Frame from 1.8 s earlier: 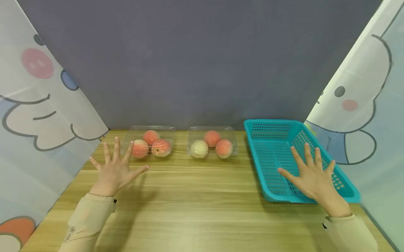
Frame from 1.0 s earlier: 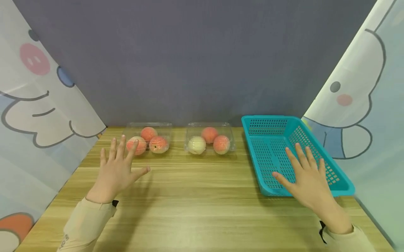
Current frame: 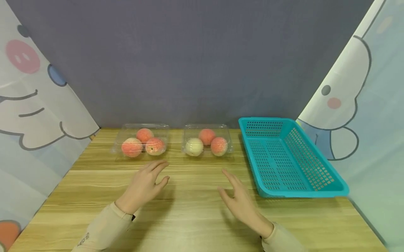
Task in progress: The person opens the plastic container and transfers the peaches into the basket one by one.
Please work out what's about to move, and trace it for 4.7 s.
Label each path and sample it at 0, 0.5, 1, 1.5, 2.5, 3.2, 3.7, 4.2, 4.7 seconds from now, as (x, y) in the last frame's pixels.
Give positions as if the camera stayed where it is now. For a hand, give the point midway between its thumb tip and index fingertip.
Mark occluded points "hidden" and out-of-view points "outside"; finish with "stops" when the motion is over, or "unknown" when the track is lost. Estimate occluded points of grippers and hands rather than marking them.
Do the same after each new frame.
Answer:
left hand: (166, 173) (176, 156) (186, 145) stops
right hand: (220, 181) (222, 157) (225, 147) (218, 144) (201, 147) (192, 149) (196, 148) (197, 148) (193, 146)

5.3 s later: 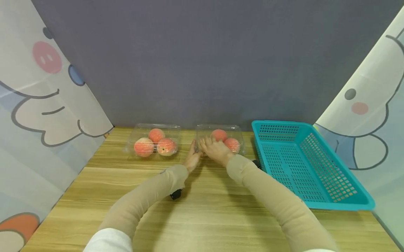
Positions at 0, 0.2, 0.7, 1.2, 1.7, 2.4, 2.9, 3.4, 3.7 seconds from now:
clear plastic clamshell container lid: (219, 138) (219, 138) (220, 135) (220, 134) (220, 134) (219, 135) (220, 134) (219, 130) (219, 122)
right hand: (204, 147) (203, 146) (206, 144) (205, 139) (206, 145) (231, 146) (228, 145) (228, 135) (231, 120)

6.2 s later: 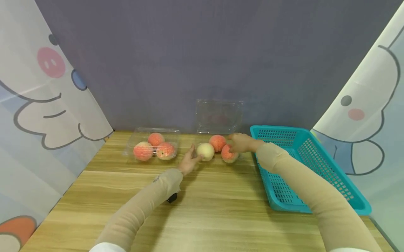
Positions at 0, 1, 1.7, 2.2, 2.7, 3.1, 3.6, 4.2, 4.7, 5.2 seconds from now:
pink-red peach: (230, 153) (229, 153) (229, 153) (230, 146) (232, 139) (242, 136) (262, 135) (280, 142) (287, 148) (287, 153)
right hand: (228, 145) (225, 156) (224, 152) (225, 147) (228, 142) (239, 139) (260, 137) (279, 144) (287, 150) (286, 155)

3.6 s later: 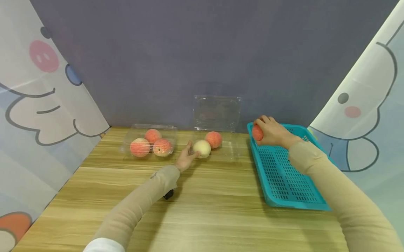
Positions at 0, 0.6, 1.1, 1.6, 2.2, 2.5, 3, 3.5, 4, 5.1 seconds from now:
pink-red peach: (259, 132) (277, 139) (283, 145) (283, 150) (283, 152) (283, 152) (284, 151) (286, 150) stops
right hand: (257, 134) (276, 141) (284, 148) (282, 152) (283, 153) (283, 152) (284, 151) (286, 150) (288, 150) (280, 133)

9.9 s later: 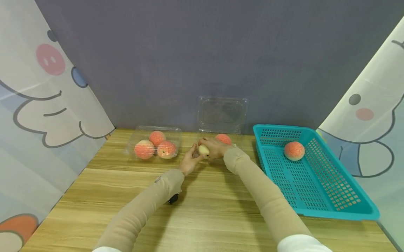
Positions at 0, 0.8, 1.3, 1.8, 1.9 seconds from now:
pale yellow peach: (205, 150) (205, 146) (207, 142) (213, 136) (214, 135)
right hand: (201, 155) (201, 150) (205, 145) (209, 140) (211, 139)

